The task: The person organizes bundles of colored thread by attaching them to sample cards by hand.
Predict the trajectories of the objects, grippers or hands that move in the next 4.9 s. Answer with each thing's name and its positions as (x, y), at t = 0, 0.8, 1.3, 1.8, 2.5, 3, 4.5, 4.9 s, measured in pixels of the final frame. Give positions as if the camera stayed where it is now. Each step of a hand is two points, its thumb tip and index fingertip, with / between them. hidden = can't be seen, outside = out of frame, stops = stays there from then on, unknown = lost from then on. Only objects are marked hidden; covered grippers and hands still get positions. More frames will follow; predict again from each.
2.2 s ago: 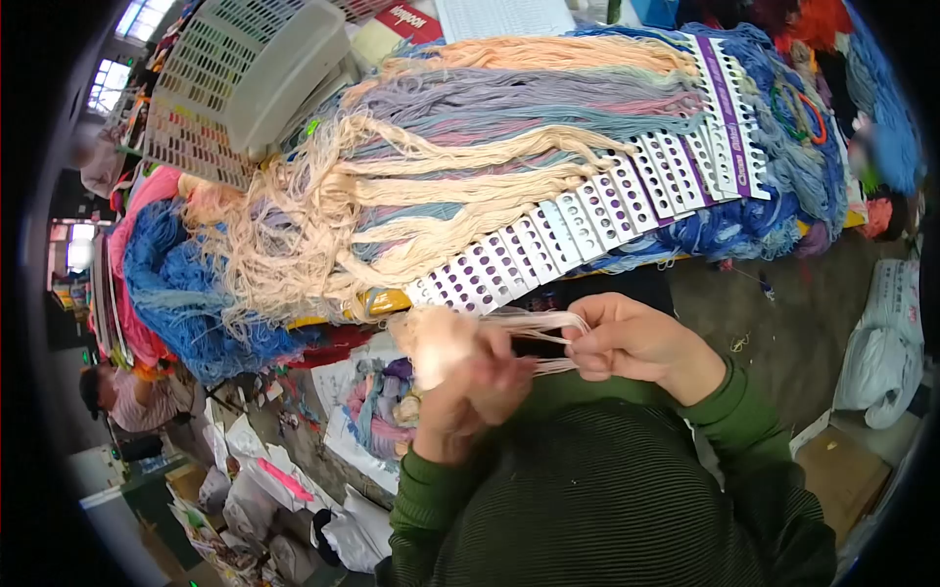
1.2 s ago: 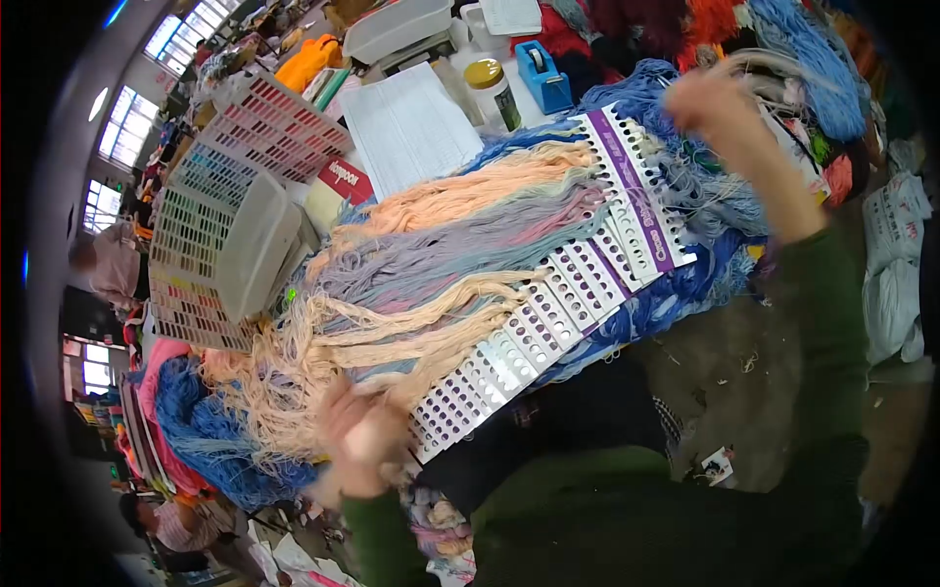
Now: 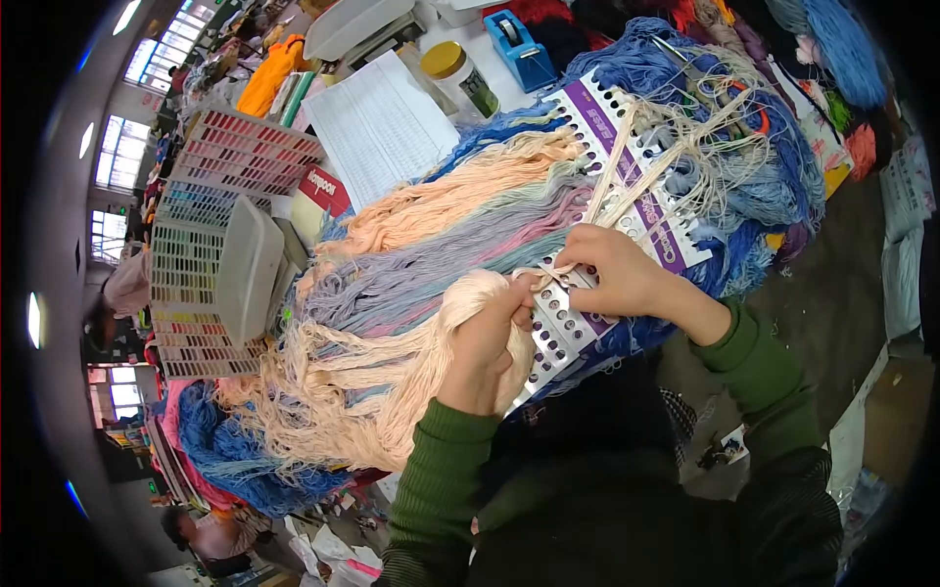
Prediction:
large peach thread skein: (470, 316) (489, 311) (397, 344) (403, 403) (324, 542) (371, 503) (394, 507) (403, 501)
small bundle of peach strands: (624, 183) (620, 201) (475, 299) (468, 320) (415, 334) stops
left hand: (521, 283)/(525, 285) (508, 287)/(518, 281) (427, 321)/(412, 295) (348, 370)/(361, 362) (263, 556)/(265, 557) (388, 503)/(405, 485) (431, 498)/(452, 475) (435, 487)/(454, 470)
right hand: (577, 292)/(566, 265) (564, 283)/(557, 279) (556, 276)/(543, 271) (561, 291)/(546, 268) outside outside (458, 494)/(453, 498) (456, 497)/(453, 494)

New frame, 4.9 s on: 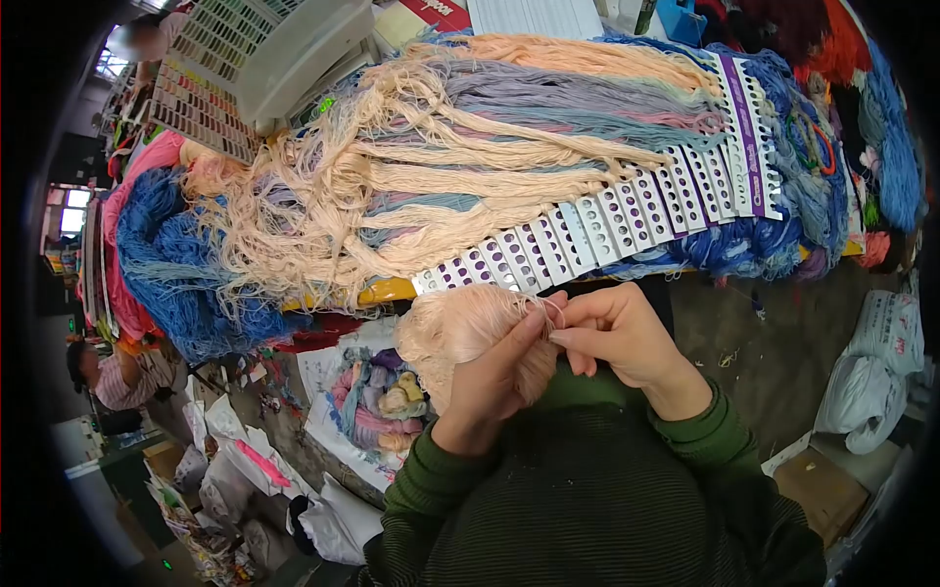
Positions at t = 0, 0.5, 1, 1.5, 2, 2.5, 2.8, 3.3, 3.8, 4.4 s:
large peach thread skein: (461, 332) (469, 326) (478, 326) (481, 324) (482, 325) (479, 325) (480, 328) stops
left hand: (530, 313)/(558, 298) (535, 321)/(556, 303) (538, 318)/(557, 302) (540, 319)/(559, 295) (541, 325)/(563, 301) (537, 315)/(560, 301) (505, 307)/(560, 298) (524, 316)/(562, 296) (513, 318)/(560, 293) (530, 321)/(556, 294)
right hand: (562, 330)/(550, 329) (574, 319)/(559, 325) (569, 331)/(554, 330) (578, 325)/(566, 321) (582, 316)/(570, 315) (585, 318)/(576, 319) (590, 306)/(587, 311) (572, 327)/(568, 332) (573, 319)/(559, 321) (580, 328)/(574, 328)

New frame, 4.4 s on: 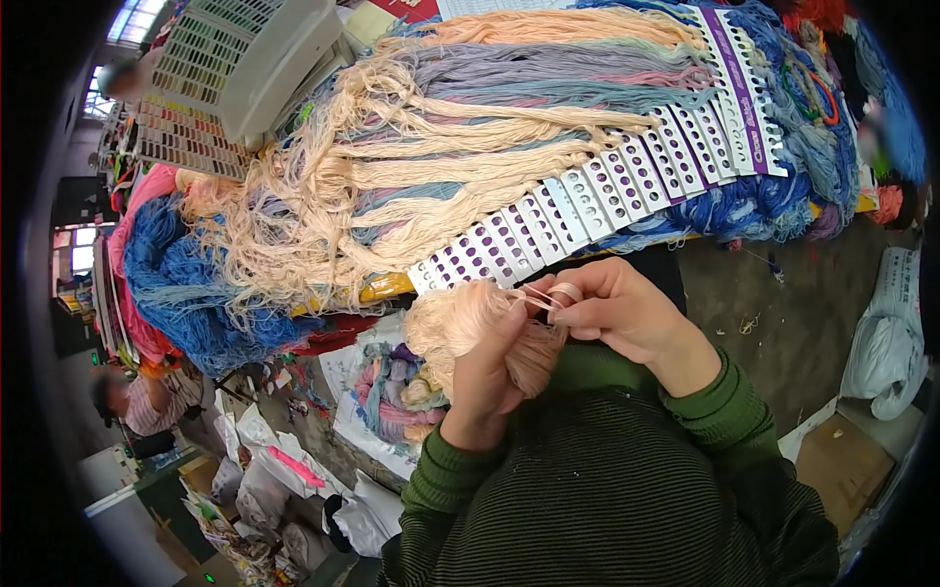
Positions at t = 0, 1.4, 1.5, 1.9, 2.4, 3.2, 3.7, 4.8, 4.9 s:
large peach thread skein: (464, 323) (459, 322) (460, 322) (462, 318) (465, 316) (437, 314) (392, 374) (609, 127) (615, 117)
small bundle of peach strands: hidden hidden hidden hidden hidden (561, 342) (721, 297) (777, 123) (761, 132)
white and purple perforated sample card: hidden hidden hidden hidden hidden (673, 152) (673, 152) (706, 153) (698, 152)
left hand: (510, 307)/(540, 276) (500, 302)/(526, 276) (502, 302)/(522, 277) (504, 300)/(530, 282) (504, 299)/(536, 280) (428, 310)/(442, 315) (280, 411)/(282, 404) (691, 137)/(693, 142) (693, 129)/(696, 134)
right hand: (563, 311)/(557, 311) (559, 293)/(544, 307) (559, 292)/(543, 305) (554, 298)/(537, 300) (539, 314)/(537, 312) (654, 339)/(647, 338) unknown

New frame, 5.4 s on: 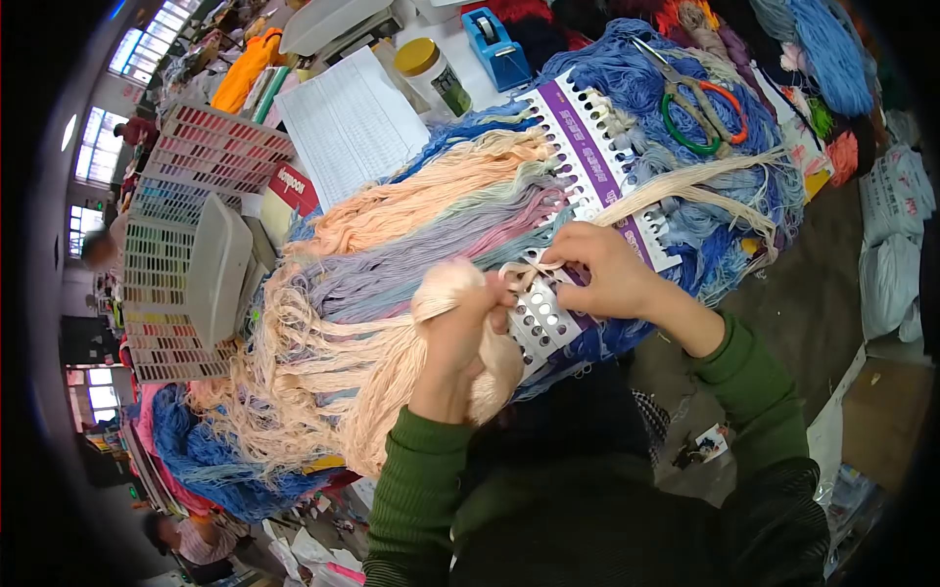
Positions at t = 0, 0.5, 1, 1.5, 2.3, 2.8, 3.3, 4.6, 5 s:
large peach thread skein: (441, 308) (485, 303) (320, 443) (260, 585) (306, 436) (445, 306) (450, 302) (452, 313) (369, 418)
small bundle of peach strands: (668, 185) (655, 204) (384, 330) (456, 276) (456, 276) hidden hidden (533, 266) (421, 332)
white and purple perforated sample card: (552, 301) (576, 303) (556, 308) (565, 282) (553, 308) (566, 295) (566, 291) (577, 295) (566, 300)
left hand: (500, 277)/(502, 286) (546, 289)/(548, 274) (223, 410)/(236, 404) outside/(182, 584) (315, 417)/(320, 405) (531, 276)/(529, 286) (521, 272)/(526, 284) (523, 282)/(528, 282) (301, 385)/(310, 374)
right hand: (565, 289)/(554, 264) (559, 269)/(550, 252) (545, 294)/(539, 261) (547, 281)/(533, 255) (537, 297)/(534, 264) (548, 287)/(541, 254) (551, 286)/(542, 253) (548, 259)/(548, 252) (544, 288)/(530, 258)

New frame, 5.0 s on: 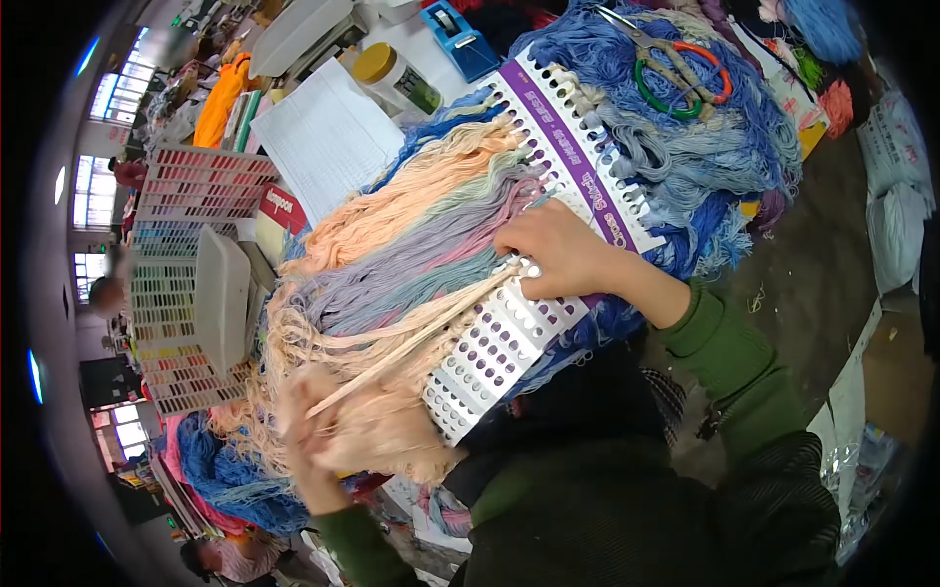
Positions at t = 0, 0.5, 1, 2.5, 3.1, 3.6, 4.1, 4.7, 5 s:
large peach thread skein: (374, 426) (321, 537) (370, 509) (392, 504) stops
small bundle of peach strands: (419, 335) (414, 312) stops
left hand: (306, 401)/(314, 390) (259, 570)/(252, 559) (366, 503)/(400, 472) (421, 496)/(438, 475) (423, 500)/(440, 481) (424, 496)/(442, 473) (403, 500)/(431, 488) (405, 497)/(439, 482) (403, 499)/(437, 476)
right hand: (528, 281)/(510, 252) (564, 239)/(547, 221) (447, 436)/(447, 435) (440, 498)/(439, 498) (444, 501)/(441, 499) (443, 500)/(441, 499) (444, 483)/(440, 489) (450, 501)/(450, 500) (447, 492)/(444, 492)

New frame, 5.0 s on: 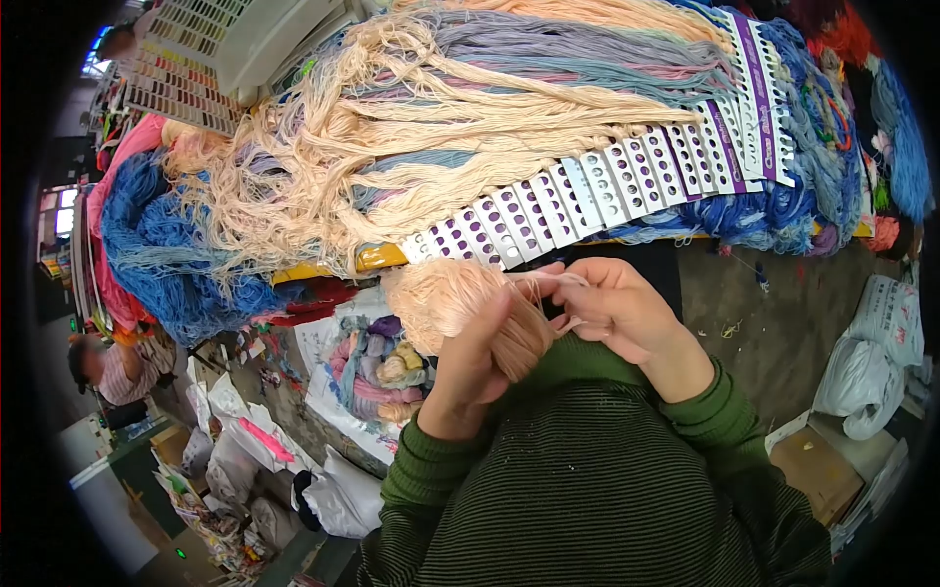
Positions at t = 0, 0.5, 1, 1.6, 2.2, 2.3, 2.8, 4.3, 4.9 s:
large peach thread skein: (452, 302) (452, 303) (458, 302) (462, 299) (455, 301) (456, 311) (373, 287) (664, 100) (672, 93)
small bundle of peach strands: hidden hidden hidden hidden (541, 292) (575, 309) (656, 266) (834, 137) (829, 140)
left hand: (498, 285)/(548, 273) (510, 296)/(546, 264) (522, 292)/(541, 264) (517, 290)/(531, 269) (504, 301)/(528, 305) (516, 306)/(534, 325) (300, 260)/(291, 272) (732, 123)/(734, 131) (716, 106)/(715, 113)
right hand: (572, 295)/(560, 297) (549, 298)/(535, 293) (554, 298)/(538, 291) (563, 295)/(548, 290) (579, 310)/(569, 311) (597, 314)/(588, 315) (811, 251)/(808, 267) (750, 148)/(753, 120) (755, 146)/(750, 119)

